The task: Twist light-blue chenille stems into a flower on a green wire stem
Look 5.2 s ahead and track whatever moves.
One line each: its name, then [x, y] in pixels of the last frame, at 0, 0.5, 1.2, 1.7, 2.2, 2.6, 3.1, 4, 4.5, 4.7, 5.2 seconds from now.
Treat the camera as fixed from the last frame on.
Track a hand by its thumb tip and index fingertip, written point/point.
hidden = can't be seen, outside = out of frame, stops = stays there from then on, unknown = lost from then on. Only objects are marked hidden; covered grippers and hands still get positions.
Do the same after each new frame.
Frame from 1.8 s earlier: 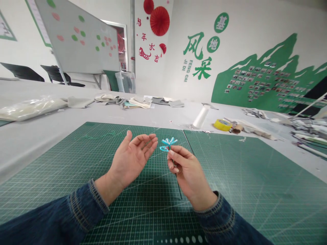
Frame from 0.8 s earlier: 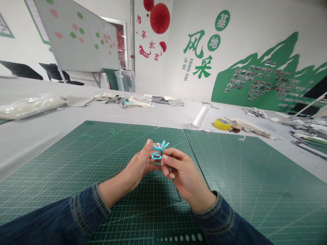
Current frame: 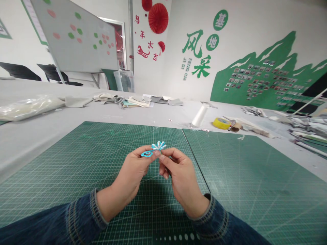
light-blue flower on green wire stem: [158, 148] [153, 146] [154, 148] [155, 147] [156, 148] [157, 150] [156, 149] [158, 148] [163, 144] [163, 144] [148, 161]
left hand: [162, 152]/[159, 153] [155, 149]/[154, 150] [156, 152]/[155, 156] [156, 151]/[153, 158] [157, 153]/[150, 157] [159, 155]/[156, 155] [158, 154]/[156, 153] [159, 155]/[159, 149] [154, 156]/[156, 153] [150, 158]/[156, 154] [146, 149]/[150, 147]
right hand: [159, 154]/[161, 157] [159, 156]/[155, 163] [158, 159]/[153, 165] [158, 158]/[160, 163] [159, 158]/[162, 162] [160, 157]/[163, 163] [158, 156]/[161, 163] [162, 153]/[163, 158] [168, 150]/[167, 150] [170, 150]/[166, 151] [159, 161]/[154, 166]

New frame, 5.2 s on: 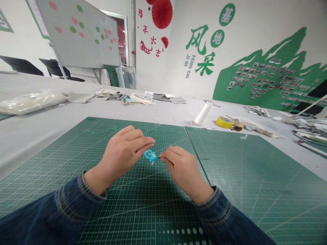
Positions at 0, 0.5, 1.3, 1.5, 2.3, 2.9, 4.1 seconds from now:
light-blue flower on green wire stem: [152, 157] [163, 149] [152, 150] [149, 163] [170, 139] [152, 160] [159, 148]
left hand: [151, 145]/[154, 142] [153, 146]/[153, 146] [155, 160]/[163, 156] [152, 146]/[153, 146] [161, 157]/[165, 158] [154, 148]/[155, 151] [157, 158]/[161, 157]
right hand: [163, 157]/[158, 161] [168, 153]/[168, 152] [166, 155]/[161, 158] [162, 160]/[158, 165] [173, 146]/[175, 149] [162, 159]/[159, 164] [168, 151]/[164, 155]

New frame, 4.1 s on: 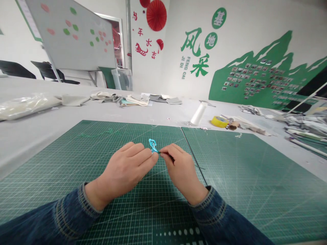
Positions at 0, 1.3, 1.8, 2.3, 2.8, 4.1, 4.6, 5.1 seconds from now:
light-blue flower on green wire stem: [154, 149] [166, 142] [152, 157] [147, 165] [162, 144] [165, 141] [157, 149] [145, 169]
left hand: [152, 159]/[156, 158] [155, 163]/[156, 170] [149, 156]/[152, 157] [145, 150]/[147, 153] [159, 164]/[161, 167] [155, 159]/[155, 164] [152, 159]/[154, 163] [146, 150]/[148, 152]
right hand: [164, 152]/[159, 156] [170, 148]/[170, 148] [162, 158]/[159, 161] [155, 166]/[156, 166] [167, 149]/[168, 150] [169, 148]/[171, 148] [167, 151]/[163, 155] [155, 166]/[155, 169]

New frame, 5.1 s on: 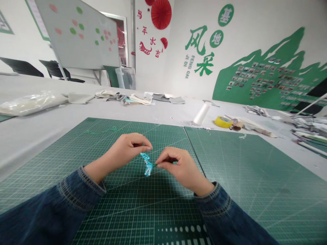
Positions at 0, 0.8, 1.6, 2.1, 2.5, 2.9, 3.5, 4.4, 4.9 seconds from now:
light-blue flower on green wire stem: [149, 166] [157, 148] [156, 155] [162, 144] [155, 148] [147, 165] [169, 139] [150, 165] [166, 142]
left hand: [150, 147]/[151, 150] [157, 157]/[159, 158] [153, 152]/[153, 154] [158, 160]/[160, 164] [154, 155]/[156, 155] [149, 143]/[150, 145] [157, 160]/[158, 166] [149, 146]/[150, 147] [162, 162]/[164, 166]
right hand: [158, 164]/[158, 166] [168, 152]/[164, 155] [162, 158]/[163, 157] [168, 149]/[168, 150] [164, 155]/[161, 160] [159, 161]/[157, 167] [173, 145]/[174, 147] [157, 165]/[159, 166] [171, 148]/[173, 149]

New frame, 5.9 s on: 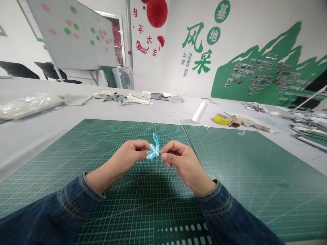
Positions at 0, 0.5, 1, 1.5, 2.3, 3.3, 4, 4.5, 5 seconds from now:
light-blue flower on green wire stem: [155, 150] [155, 147] [147, 164] [146, 164] [157, 144] [145, 165] [156, 145] [141, 169] [162, 139]
left hand: [152, 152]/[152, 155] [157, 162]/[157, 167] [153, 154]/[151, 157] [148, 155]/[148, 157] [158, 161]/[160, 160] [149, 146]/[148, 151] [162, 166]/[160, 169] [147, 146]/[145, 150] [161, 159]/[161, 164]
right hand: [161, 156]/[163, 155] [162, 153]/[163, 153] [158, 160]/[157, 166] [155, 162]/[156, 165] [166, 149]/[166, 152] [154, 164]/[157, 165] [168, 149]/[165, 154] [154, 164]/[153, 169] [167, 146]/[169, 147]

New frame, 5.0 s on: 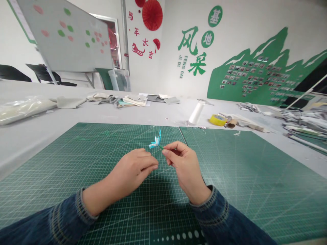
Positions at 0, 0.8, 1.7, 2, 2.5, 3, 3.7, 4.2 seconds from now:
light-blue flower on green wire stem: [157, 143] [137, 178] [170, 135] [172, 133] [154, 147] [157, 142] [156, 143] [162, 138]
left hand: [156, 164]/[157, 170] [136, 142]/[136, 145] [143, 155]/[142, 161] [131, 143]/[131, 145] [153, 152]/[157, 157] [154, 156]/[153, 161] [150, 153]/[150, 153] [152, 151]/[153, 156]
right hand: [162, 151]/[164, 151] [147, 175]/[150, 176] [170, 146]/[174, 145] [172, 144]/[177, 144] [157, 157]/[161, 156] [159, 152]/[163, 152] [159, 153]/[161, 155] [163, 150]/[166, 149]

